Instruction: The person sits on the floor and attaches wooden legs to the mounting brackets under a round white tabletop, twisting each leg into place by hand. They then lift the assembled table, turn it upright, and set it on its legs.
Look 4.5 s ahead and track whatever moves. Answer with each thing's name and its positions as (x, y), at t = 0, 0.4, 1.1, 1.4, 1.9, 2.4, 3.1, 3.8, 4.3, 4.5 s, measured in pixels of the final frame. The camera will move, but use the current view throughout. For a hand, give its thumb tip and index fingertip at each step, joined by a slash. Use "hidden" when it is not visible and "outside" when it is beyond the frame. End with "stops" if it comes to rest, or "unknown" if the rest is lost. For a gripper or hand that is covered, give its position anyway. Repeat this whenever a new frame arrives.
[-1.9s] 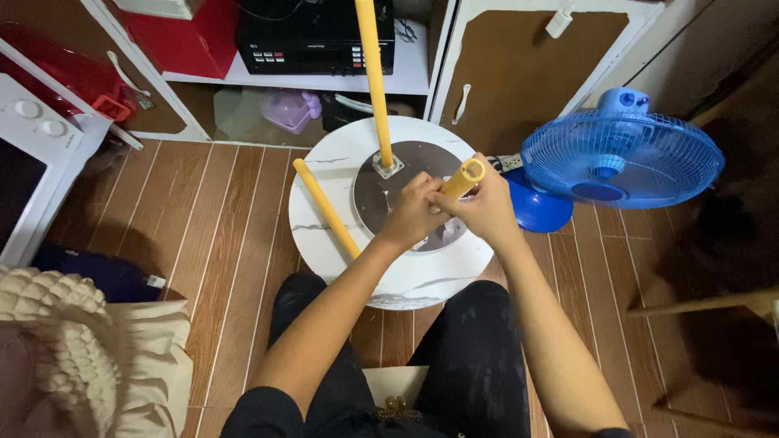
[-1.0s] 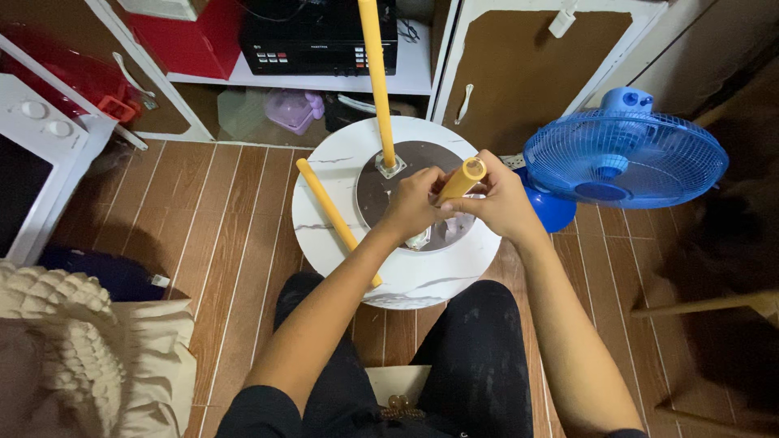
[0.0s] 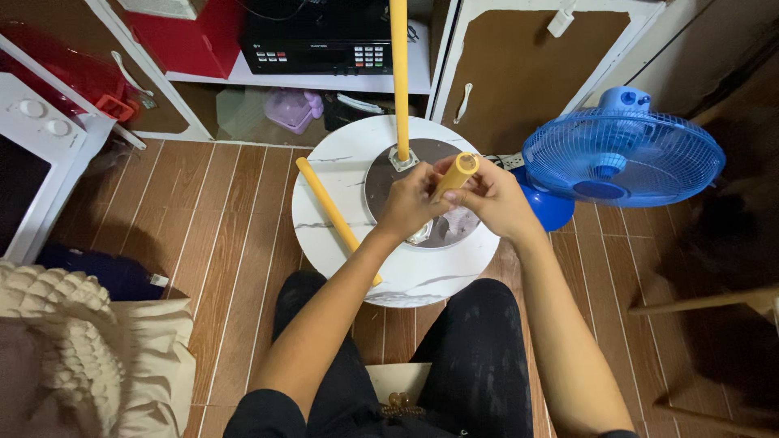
yellow wooden table leg: (400, 75) (400, 75) (400, 75) (400, 75) (400, 75) (400, 75) (400, 75) (402, 35) (398, 40) (408, 34)
yellow wooden table leg: (447, 186) (445, 185) (443, 210) (443, 210) (443, 210) (443, 210) (443, 210) (409, 207) (409, 206) (403, 202)
left hand: (455, 203)/(439, 183) (454, 204)/(436, 190) (426, 228)/(413, 213) (416, 241)/(407, 223) (397, 262)/(390, 249) (393, 266)/(390, 247) (395, 267)/(385, 239) (398, 260)/(377, 227) (406, 265)/(386, 238) (402, 263)/(384, 232)
right hand: (447, 196)/(442, 168) (445, 194)/(441, 172) (442, 235)/(449, 213) (437, 262)/(448, 229) (443, 267)/(444, 238) (441, 263)/(445, 233) (452, 258)/(450, 228) (439, 264)/(438, 239) (445, 263)/(446, 225) (439, 264)/(445, 226)

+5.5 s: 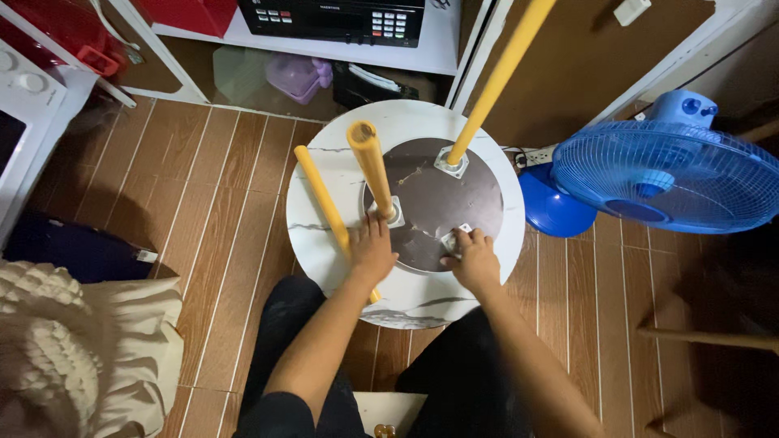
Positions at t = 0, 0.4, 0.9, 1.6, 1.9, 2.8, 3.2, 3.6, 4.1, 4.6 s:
yellow wooden table leg: (498, 79) (529, 89) (547, 98) (552, 105) (563, 119) (570, 137) stops
yellow wooden table leg: (375, 174) (360, 156) (358, 135) (363, 122) (370, 108) (380, 92) stops
yellow wooden table leg: (336, 223) (336, 223) (336, 223) (336, 223) (336, 223) (336, 223) (339, 223) (335, 227) (349, 202) (408, 193)
left hand: (397, 254)/(379, 211) (403, 262)/(380, 217) (391, 265)/(384, 214) (408, 273)/(393, 227) (394, 259)/(391, 218) (386, 246)/(388, 215) (367, 237)/(354, 212) (362, 241)/(350, 214) (397, 206)/(371, 186) (418, 179)/(414, 147)
right hand: (444, 261)/(455, 230) (440, 272)/(444, 235) (438, 276)/(447, 229) (456, 270)/(446, 229) (446, 270)/(442, 231) (431, 266)/(437, 227) (415, 255)/(433, 227) (372, 269)/(380, 239) (392, 236)/(402, 222) (452, 186)/(469, 176)

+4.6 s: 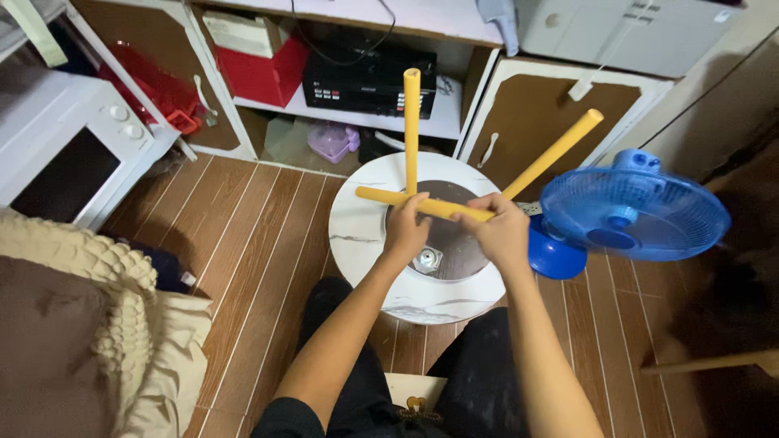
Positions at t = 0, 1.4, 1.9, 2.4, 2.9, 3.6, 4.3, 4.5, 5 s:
yellow wooden table leg: (427, 206) (460, 218) (448, 223) (445, 225) (444, 225) (447, 225) (448, 232) (452, 233) (447, 226)
left hand: (430, 216)/(427, 190) (465, 238)/(451, 218) (452, 242)/(437, 226) (451, 245)/(434, 228) (450, 245)/(434, 234) (454, 248)/(437, 237) (451, 250)/(449, 225) (464, 249)/(452, 227) (453, 240)/(445, 219)
right hand: (459, 217)/(472, 210) (457, 204)/(478, 188) (443, 216)/(460, 200) (438, 219)/(457, 201) (437, 221)/(454, 203) (442, 222)/(459, 204) (453, 227)/(463, 200) (445, 225)/(478, 209) (452, 222)/(461, 193)

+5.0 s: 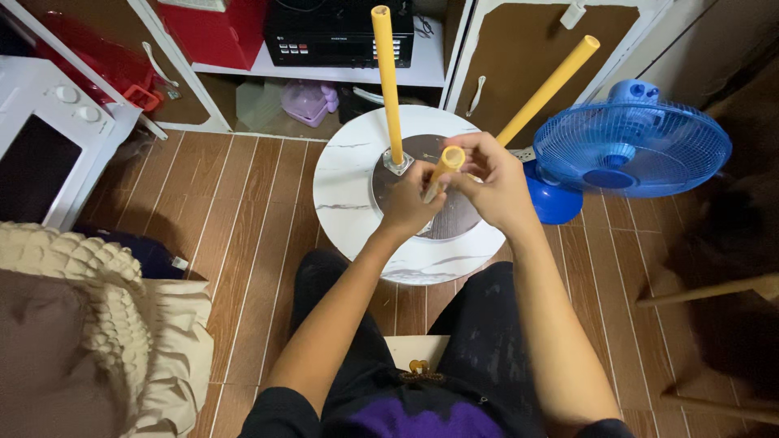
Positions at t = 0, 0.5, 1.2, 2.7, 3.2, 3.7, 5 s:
yellow wooden table leg: (437, 183) (438, 183) (441, 189) (458, 188) stops
left hand: (445, 196)/(435, 175) (449, 190)/(440, 166) (456, 199)/(437, 180) (467, 200)/(456, 172) (478, 203)/(469, 169) (465, 194)/(450, 164) (465, 196)/(447, 181)
right hand: (442, 177)/(450, 146) (439, 190)/(439, 139) (446, 189)/(446, 164) (466, 191)/(469, 145) (450, 182)/(486, 160) (465, 183)/(462, 148) (458, 187)/(455, 154)

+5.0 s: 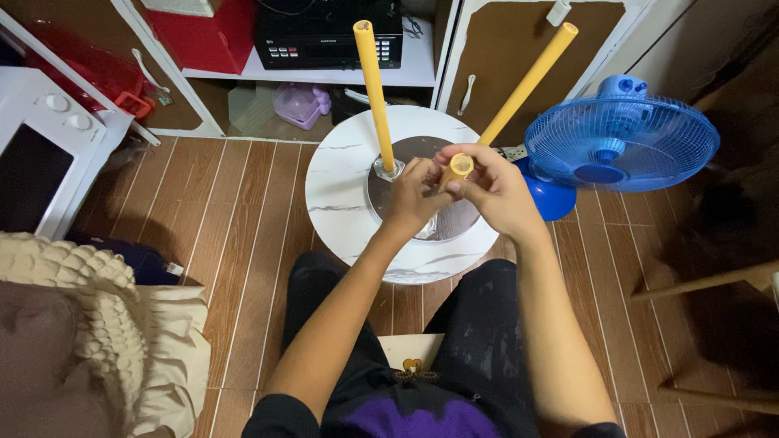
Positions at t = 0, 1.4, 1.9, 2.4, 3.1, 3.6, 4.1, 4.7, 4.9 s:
left hand: (458, 195)/(439, 180) (458, 188)/(442, 162) (453, 193)/(447, 172) (457, 186)/(443, 167) (459, 189)/(437, 169) (459, 187)/(445, 172) (463, 196)/(453, 162) stops
right hand: (449, 185)/(445, 152) (442, 177)/(457, 148) (431, 180)/(459, 157) (449, 180)/(449, 146) (442, 180)/(462, 159) (449, 178)/(441, 144) (442, 173)/(467, 155) (456, 182)/(448, 146) (449, 179)/(454, 150)

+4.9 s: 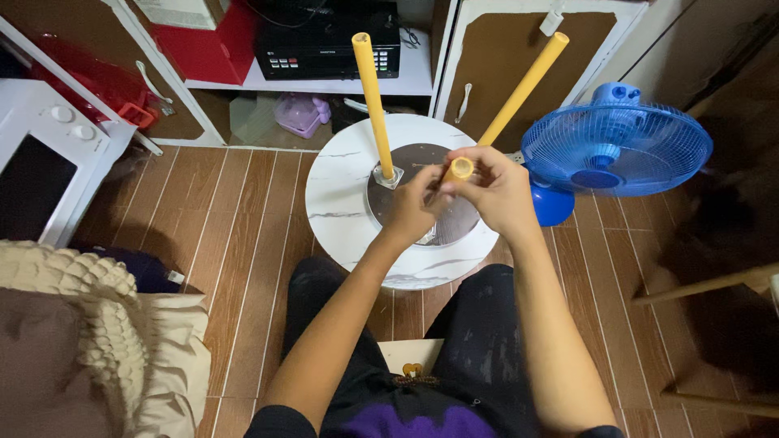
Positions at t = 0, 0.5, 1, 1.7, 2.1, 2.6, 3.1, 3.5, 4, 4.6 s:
yellow wooden table leg: (444, 190) (442, 194) (438, 192) (439, 191) (437, 192) (437, 191) (435, 205) (434, 224) stops
left hand: (454, 197)/(446, 171) (454, 197)/(440, 160) (453, 193)/(444, 154) (451, 189)/(433, 178) (445, 192)/(431, 180) (447, 194)/(432, 177) (444, 230)/(432, 202) (430, 254)/(416, 197) (378, 179)/(353, 159) (369, 133)/(391, 169)
right hand: (446, 185)/(452, 157) (427, 183)/(468, 166) (443, 185)/(447, 160) (436, 185)/(448, 160) (440, 190)/(438, 162) (440, 195)/(438, 163) (451, 208)/(450, 173) (466, 212)/(468, 184) (505, 184)/(515, 169) (523, 148)/(501, 173)

